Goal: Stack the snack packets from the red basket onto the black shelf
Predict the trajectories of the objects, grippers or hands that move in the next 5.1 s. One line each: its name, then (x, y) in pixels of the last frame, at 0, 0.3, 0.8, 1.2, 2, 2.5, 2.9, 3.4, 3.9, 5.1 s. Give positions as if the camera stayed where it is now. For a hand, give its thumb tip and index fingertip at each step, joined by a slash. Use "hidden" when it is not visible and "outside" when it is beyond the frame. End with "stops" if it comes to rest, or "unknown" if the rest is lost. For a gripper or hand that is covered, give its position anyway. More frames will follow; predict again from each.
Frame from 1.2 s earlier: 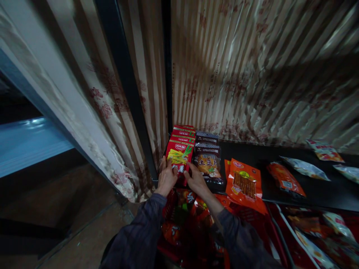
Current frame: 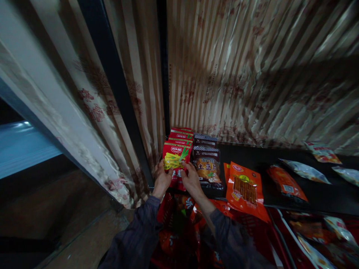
left hand: (170, 168)/(165, 159) (170, 168)/(166, 159) (171, 167)/(165, 158) (170, 164)/(166, 157) (170, 165)/(165, 158) (170, 166)/(169, 156) (175, 169)/(174, 159) stops
right hand: (182, 170)/(179, 164) (182, 170)/(180, 164) (181, 170)/(181, 161) (178, 169)/(182, 159) (179, 169)/(185, 159) (176, 155)/(175, 147) (169, 144)/(169, 138) (167, 141)/(169, 139) (168, 139)/(170, 136) (174, 130)/(177, 132)

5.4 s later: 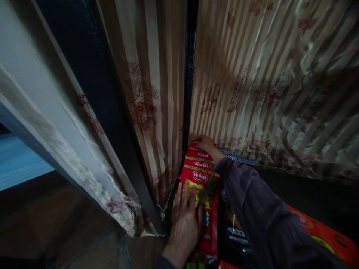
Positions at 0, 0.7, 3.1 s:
left hand: (196, 206)/(196, 188) (196, 206)/(195, 188) (191, 142)/(190, 146)
right hand: (196, 142)/(197, 140) (197, 143)/(197, 140) (214, 147)/(208, 144)

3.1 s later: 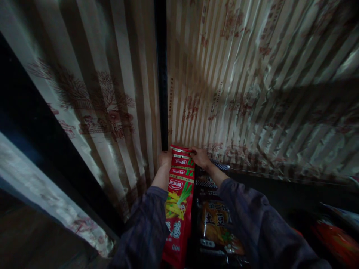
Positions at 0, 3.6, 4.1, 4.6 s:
right hand: (192, 154)/(187, 152) (182, 148)/(182, 148) (183, 147)/(184, 147) unknown

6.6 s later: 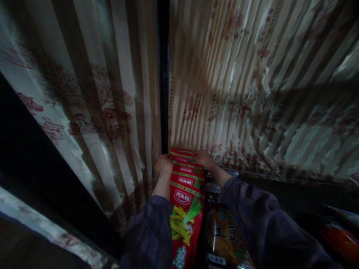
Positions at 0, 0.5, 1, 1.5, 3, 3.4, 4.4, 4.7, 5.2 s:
left hand: (171, 158)/(171, 158) (170, 160)/(169, 162) (169, 159)/(168, 159) (173, 160)/(171, 161) (170, 163)/(169, 162) (168, 164)/(168, 165) (171, 168)/(171, 169) (169, 168)/(168, 171) (169, 169)/(166, 171)
right hand: (191, 158)/(191, 158) (190, 162)/(193, 160) (193, 156)/(192, 155) (196, 167)/(195, 168) (195, 161)/(194, 163) (194, 167)/(194, 169) (196, 169)/(195, 164) stops

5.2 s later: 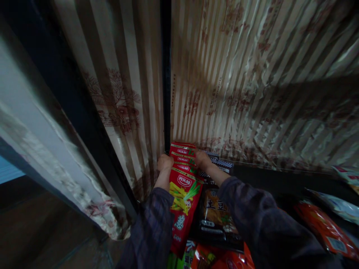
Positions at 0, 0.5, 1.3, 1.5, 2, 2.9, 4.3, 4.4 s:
stack of red snack packets: (182, 187) (182, 187) (182, 187) (183, 189) (185, 192) (180, 188) (177, 181) (176, 181)
left hand: (171, 157)/(168, 159) (169, 160)/(168, 161) (168, 161)/(167, 162) (168, 161)/(166, 163) (167, 158)/(167, 157) (178, 207)/(170, 189) (170, 197)/(169, 183) (170, 197)/(168, 184)
right hand: (194, 158)/(192, 154) (194, 164)/(195, 165) (192, 162)/(193, 163) (193, 162)/(193, 164) (196, 161)/(196, 162) (196, 215)/(197, 199) (181, 207)/(184, 190) (180, 203)/(186, 186)

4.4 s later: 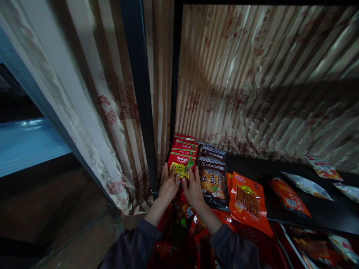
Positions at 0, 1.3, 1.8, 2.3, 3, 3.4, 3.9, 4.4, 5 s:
right hand: (184, 179)/(189, 168) (184, 162)/(192, 155) (183, 159)/(192, 153) (183, 159)/(190, 152) (184, 155)/(192, 150) unknown

